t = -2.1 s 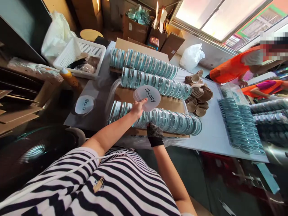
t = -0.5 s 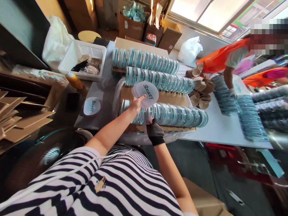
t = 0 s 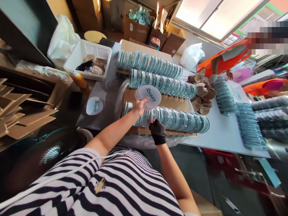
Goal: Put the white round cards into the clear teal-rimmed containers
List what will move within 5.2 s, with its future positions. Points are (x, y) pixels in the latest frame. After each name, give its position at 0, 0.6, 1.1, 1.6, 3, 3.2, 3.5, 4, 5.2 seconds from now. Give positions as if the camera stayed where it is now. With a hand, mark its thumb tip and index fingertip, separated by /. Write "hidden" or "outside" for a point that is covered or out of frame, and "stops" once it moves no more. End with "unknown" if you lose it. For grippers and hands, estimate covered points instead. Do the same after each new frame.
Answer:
stack of white round cards: (148, 97) (148, 97) (147, 97) (137, 91) (136, 93) (139, 92) (118, 97) (92, 104) (94, 105)
white round card: hidden hidden (151, 97) (149, 131) hidden hidden hidden hidden hidden
white round card: hidden hidden hidden hidden hidden hidden (143, 95) (153, 127) (132, 115)
left hand: (149, 97)/(147, 93) (149, 98)/(146, 94) (150, 99)/(148, 97) (139, 92)/(134, 87) (138, 95)/(137, 93) (140, 96)/(138, 94) unknown
right hand: (151, 120)/(150, 121) (148, 123)/(146, 124) (157, 104)/(161, 97) (156, 132)/(157, 128) (140, 115)/(141, 121) (151, 106)/(152, 104) (148, 103)/(150, 100) (156, 130)/(160, 127) (132, 123)/(133, 123)

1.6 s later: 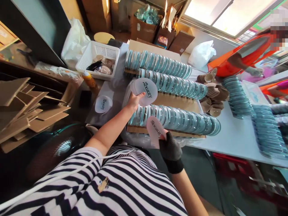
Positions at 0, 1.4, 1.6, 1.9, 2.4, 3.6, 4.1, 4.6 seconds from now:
stack of white round cards: (144, 91) (143, 92) (146, 92) (126, 97) (101, 103) stops
white round card: hidden hidden hidden (151, 94) (160, 127) (138, 115) hidden hidden
left hand: (146, 92)/(142, 86) (146, 94)/(144, 93) (148, 96)/(146, 94) unknown
right hand: (163, 132)/(164, 128) (147, 115)/(147, 120) (158, 106)/(159, 104) (156, 103)/(158, 100) (163, 130)/(167, 128) (139, 122)/(139, 122) (134, 124)/(133, 125) (134, 120)/(131, 121)

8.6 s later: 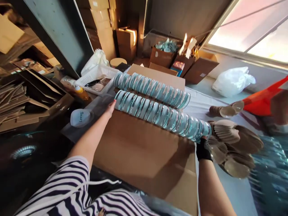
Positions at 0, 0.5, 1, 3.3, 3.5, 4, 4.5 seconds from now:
row of clear teal-rimmed containers: (161, 115) (143, 165) (149, 169) (145, 158) stops

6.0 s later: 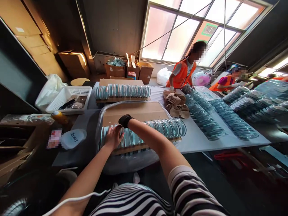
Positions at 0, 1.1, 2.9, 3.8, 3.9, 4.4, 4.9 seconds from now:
left hand: (122, 132)/(123, 126) (133, 133)/(132, 125) (141, 134)/(140, 125) (149, 133)/(147, 125) (149, 133)/(147, 125) (151, 133)/(149, 124) (157, 131)/(156, 123)
right hand: (124, 126)/(123, 124) (131, 123)/(131, 122) (146, 144)/(144, 144) (150, 122)/(148, 123) (150, 122)/(148, 123) (155, 139)/(155, 139) (156, 122)/(154, 121)

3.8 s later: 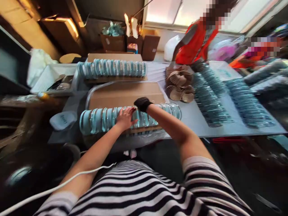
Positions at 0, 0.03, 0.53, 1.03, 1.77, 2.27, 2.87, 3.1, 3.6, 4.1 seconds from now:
left hand: (132, 121)/(131, 112) (132, 121)/(131, 112) (133, 121)/(133, 111) (142, 119)/(142, 111) (154, 119)/(152, 108) (152, 118)/(151, 109) (158, 117)/(155, 107) (161, 117)/(159, 108) (161, 119)/(159, 109) (168, 119)/(166, 107)
right hand: (133, 110)/(133, 110) (133, 110)/(133, 110) (140, 127)/(142, 127) (142, 109)/(142, 108) (154, 109)/(154, 108) unknown

